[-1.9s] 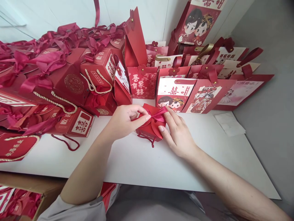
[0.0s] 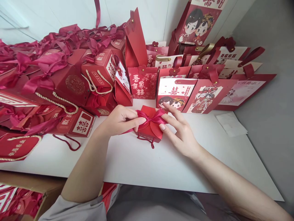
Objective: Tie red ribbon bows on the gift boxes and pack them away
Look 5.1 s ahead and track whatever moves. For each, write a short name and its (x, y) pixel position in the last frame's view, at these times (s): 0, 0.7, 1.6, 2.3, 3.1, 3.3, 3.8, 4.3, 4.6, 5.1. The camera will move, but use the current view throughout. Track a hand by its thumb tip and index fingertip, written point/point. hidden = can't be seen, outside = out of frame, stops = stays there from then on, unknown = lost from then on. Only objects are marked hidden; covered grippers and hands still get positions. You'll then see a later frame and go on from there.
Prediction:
red hexagonal gift box with ribbon bow: (150, 125) (150, 126) (154, 129) (154, 133) stops
left hand: (144, 119)/(134, 131) (152, 121)/(151, 121) (147, 122)/(140, 124) (150, 128)/(153, 124) (143, 126)/(147, 123) (150, 132)/(142, 132) (148, 127)/(140, 134) (149, 122)/(139, 131) stops
right hand: (161, 126)/(156, 117) (157, 131)/(155, 111) (167, 122)/(171, 120) (163, 140)/(169, 137) (164, 132)/(168, 136) (165, 132)/(168, 134) (168, 131)/(168, 130) (172, 136)/(174, 136) (171, 133)/(170, 131) (169, 135)/(165, 133)

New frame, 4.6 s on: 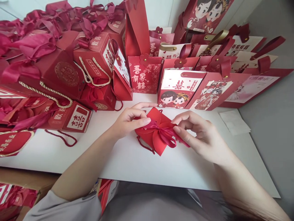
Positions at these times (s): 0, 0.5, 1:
red hexagonal gift box with ribbon bow: (155, 131) (155, 130) (162, 132)
left hand: (151, 120)/(142, 129) (151, 120)/(141, 128) (156, 128)/(150, 134)
right hand: (174, 131)/(174, 129) (172, 133)/(168, 130) (180, 126)/(179, 129)

